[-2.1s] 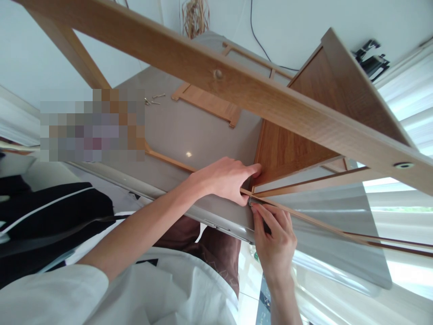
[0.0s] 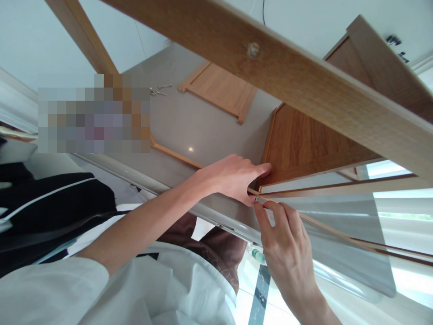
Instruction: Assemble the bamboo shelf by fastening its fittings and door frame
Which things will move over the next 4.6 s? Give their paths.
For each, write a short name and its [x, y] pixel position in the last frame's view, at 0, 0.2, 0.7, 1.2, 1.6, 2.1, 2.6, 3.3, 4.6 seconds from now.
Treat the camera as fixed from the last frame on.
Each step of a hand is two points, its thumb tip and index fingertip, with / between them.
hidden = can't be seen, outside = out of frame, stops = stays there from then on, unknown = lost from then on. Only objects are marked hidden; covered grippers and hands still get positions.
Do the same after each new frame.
right hand: [272, 218]/[259, 203] [272, 219]/[259, 203] [273, 218]/[258, 204] [270, 218]/[257, 202] [267, 215]/[254, 202] [263, 212]/[256, 202] [259, 211]/[258, 204] [261, 211]/[259, 203] [263, 210]/[259, 203]

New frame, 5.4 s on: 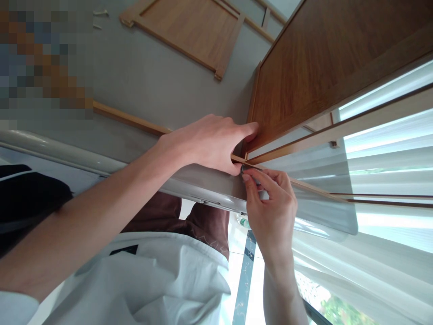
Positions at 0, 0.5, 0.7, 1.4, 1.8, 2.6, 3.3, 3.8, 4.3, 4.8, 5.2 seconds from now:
right hand: [252, 176]/[245, 170] [250, 177]/[244, 171] [250, 176]/[244, 169] [249, 179]/[249, 169] [249, 176]/[250, 170] [249, 178]/[258, 175] [252, 179]/[244, 173] [256, 184]/[246, 172] [261, 187]/[244, 172] stops

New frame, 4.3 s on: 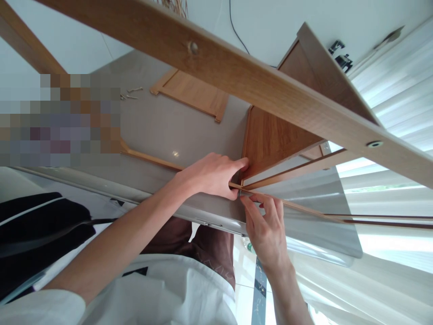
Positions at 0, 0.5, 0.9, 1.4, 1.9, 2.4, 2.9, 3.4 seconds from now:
right hand: [256, 210]/[241, 197] [254, 209]/[241, 197] [254, 209]/[239, 197] [248, 204]/[242, 195] [245, 204]/[247, 196] [252, 208]/[254, 197] [254, 207]/[251, 199] [263, 206]/[251, 199]

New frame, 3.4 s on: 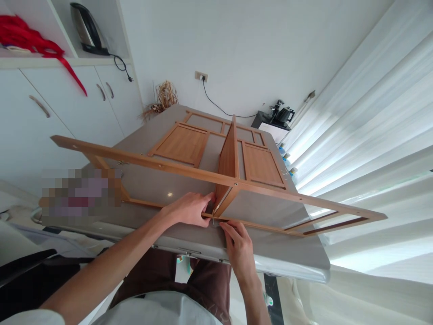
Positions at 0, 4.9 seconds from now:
small metal hex key: [217, 223] [261, 186]
left hand: [208, 220]/[211, 207] [166, 128]/[164, 128]
right hand: [228, 229]/[219, 224] [267, 181]/[256, 182]

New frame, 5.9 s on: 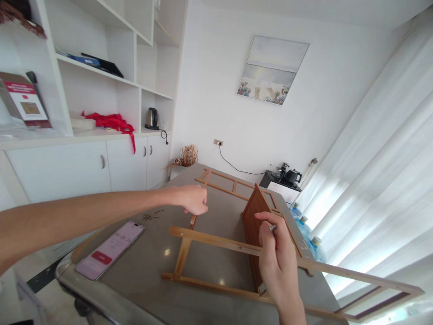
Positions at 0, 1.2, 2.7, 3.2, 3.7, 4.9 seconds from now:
small metal hex key: [273, 227] hidden hidden hidden [201, 221] [197, 222]
bamboo shelf panel: [198, 208] [209, 212] [198, 206] [197, 210] [195, 211] [194, 214]
left hand: [203, 211]/[194, 213] [219, 219]/[212, 220] [205, 210]/[198, 212] [206, 213]/[199, 213] [203, 213]/[196, 212] [167, 189]/[163, 191]
right hand: [265, 225]/[257, 218] [219, 222]/[211, 209] unknown

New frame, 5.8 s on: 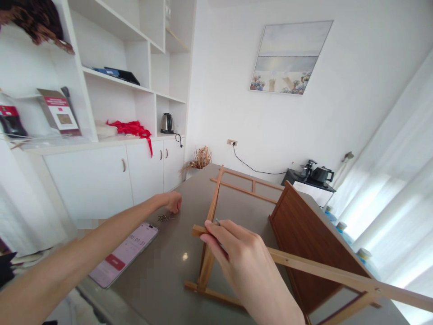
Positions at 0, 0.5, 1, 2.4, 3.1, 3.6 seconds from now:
small metal screw: hidden [179, 207] [200, 188] [214, 219] stops

